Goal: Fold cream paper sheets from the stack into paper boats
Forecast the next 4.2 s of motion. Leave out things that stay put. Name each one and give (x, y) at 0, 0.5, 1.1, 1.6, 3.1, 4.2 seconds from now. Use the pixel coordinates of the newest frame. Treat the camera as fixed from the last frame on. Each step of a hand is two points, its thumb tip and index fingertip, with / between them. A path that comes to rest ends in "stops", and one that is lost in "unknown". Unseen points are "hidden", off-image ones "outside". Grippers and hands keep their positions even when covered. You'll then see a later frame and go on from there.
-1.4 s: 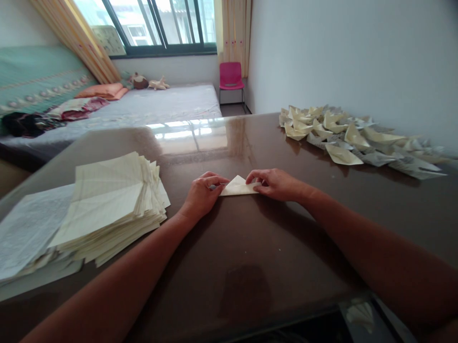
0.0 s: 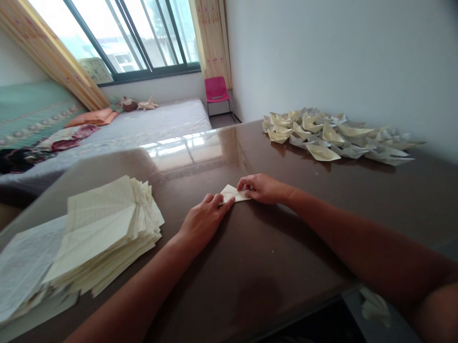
left hand: (220, 212)/(233, 199) (223, 212)/(235, 200) (217, 212)/(227, 201) (224, 211)/(223, 211) (220, 204)/(224, 202) (221, 202)/(223, 201)
right hand: (247, 195)/(239, 192) (237, 202)/(236, 204) (243, 198)/(244, 193) (240, 204)/(243, 194) (230, 199)/(227, 200) (226, 201)/(231, 201)

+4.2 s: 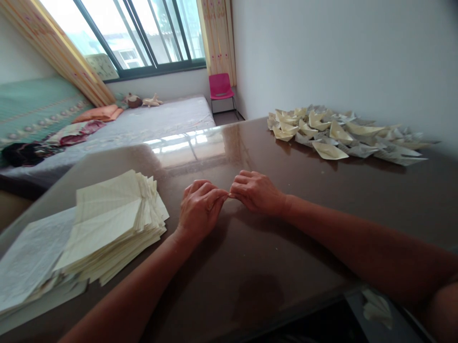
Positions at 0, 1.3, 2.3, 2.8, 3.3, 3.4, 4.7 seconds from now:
left hand: (226, 198)/(227, 197) (225, 194)/(223, 201) (228, 197)/(228, 192) (221, 193)/(226, 191) (226, 198)/(228, 201) (227, 199)/(228, 203) (220, 195)/(218, 205)
right hand: (230, 197)/(236, 198) (232, 195)/(228, 189) (233, 193)/(231, 190) (234, 192)/(231, 190) (233, 195)/(227, 192) (232, 198)/(228, 196) (236, 201)/(225, 196)

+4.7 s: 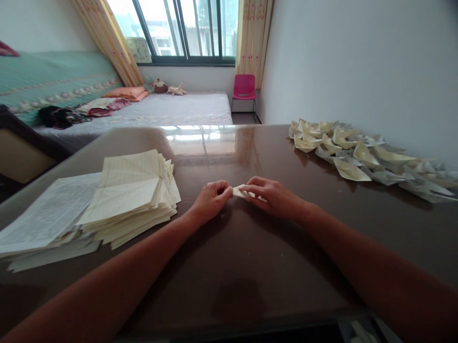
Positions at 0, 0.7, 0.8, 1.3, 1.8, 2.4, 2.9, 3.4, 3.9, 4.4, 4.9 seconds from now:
folded cream paper sheet: (241, 192) (241, 194) (240, 197) (248, 203) (246, 203) (248, 203) (249, 203) (249, 203) (253, 208) (253, 206) (252, 203)
left hand: (234, 189)/(230, 199) (241, 197)/(237, 185) (239, 196)/(240, 183) (240, 201)/(245, 182) (232, 204)/(239, 194) (237, 205)/(239, 208) (241, 207)/(242, 208) (241, 210)/(245, 208) (252, 226)/(254, 214) (247, 220)/(255, 214) (244, 215)/(252, 210)
right hand: (249, 199)/(239, 192) (246, 195)/(236, 184) (244, 197)/(234, 185) (247, 198)/(245, 183) (251, 201)/(248, 193) (261, 204)/(250, 196) (265, 203)/(258, 207) (261, 206)/(253, 206) (251, 201)/(237, 193) (247, 215)/(236, 190) (262, 215)/(247, 196)

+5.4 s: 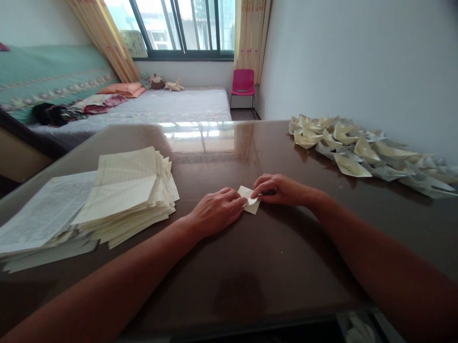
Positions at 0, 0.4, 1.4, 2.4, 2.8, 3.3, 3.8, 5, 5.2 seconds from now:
folded cream paper sheet: (249, 200) (249, 199) (249, 200) (248, 198) (247, 198) (247, 198) (249, 186) (246, 195) (247, 195)
left hand: (243, 208)/(246, 203) (238, 197)/(238, 194) (240, 201)/(243, 199) (229, 206)/(236, 200) (230, 208)/(234, 202) (234, 208)/(237, 208) (237, 196)/(244, 181) (241, 205)/(241, 207) (239, 198)/(240, 202)
right hand: (260, 200)/(252, 201) (254, 191)/(253, 194) (255, 191)/(251, 193) (271, 195)/(260, 200) (258, 198)/(244, 198) (251, 195)/(257, 192) (251, 189)/(249, 187) (258, 201)/(256, 204) (254, 195)/(254, 199)

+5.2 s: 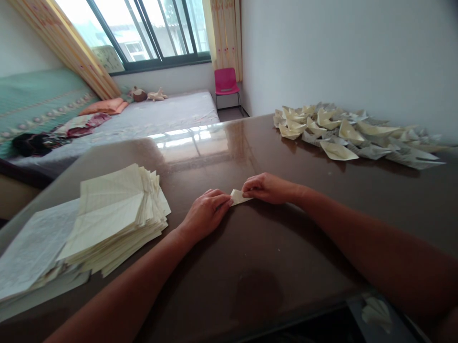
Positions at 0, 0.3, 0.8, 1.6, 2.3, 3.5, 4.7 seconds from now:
left hand: (231, 202)/(233, 205) (228, 199)/(231, 191) (228, 201)/(235, 191) (230, 212)/(235, 203) (227, 212)/(231, 206) (228, 205)/(229, 202) (227, 198)/(232, 191)
right hand: (246, 196)/(246, 200) (243, 194)/(244, 195) (242, 194)/(244, 191) (245, 199)/(243, 201) (255, 204)/(253, 204) (244, 200)/(243, 192) (236, 200)/(231, 191)

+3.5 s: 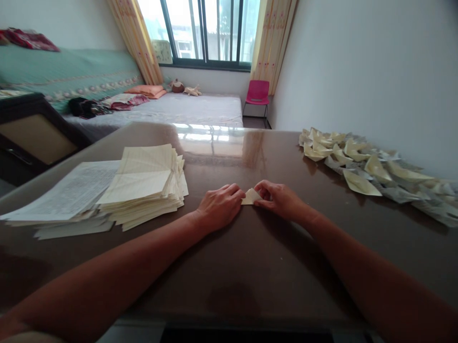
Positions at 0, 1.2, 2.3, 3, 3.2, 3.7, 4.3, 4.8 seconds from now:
left hand: (241, 202)/(242, 200) (243, 195)/(248, 191) (245, 203)/(255, 185) (243, 201)/(253, 186) (241, 201)/(249, 185) (241, 202)/(243, 196) (245, 205)/(245, 207) (244, 210)/(248, 208)
right hand: (256, 202)/(256, 195) (250, 199)/(247, 190) (251, 201)/(251, 192) (250, 201)/(249, 193) (253, 199)/(251, 192) (255, 200)/(253, 196) (260, 204)/(254, 202) (263, 206)/(256, 206)

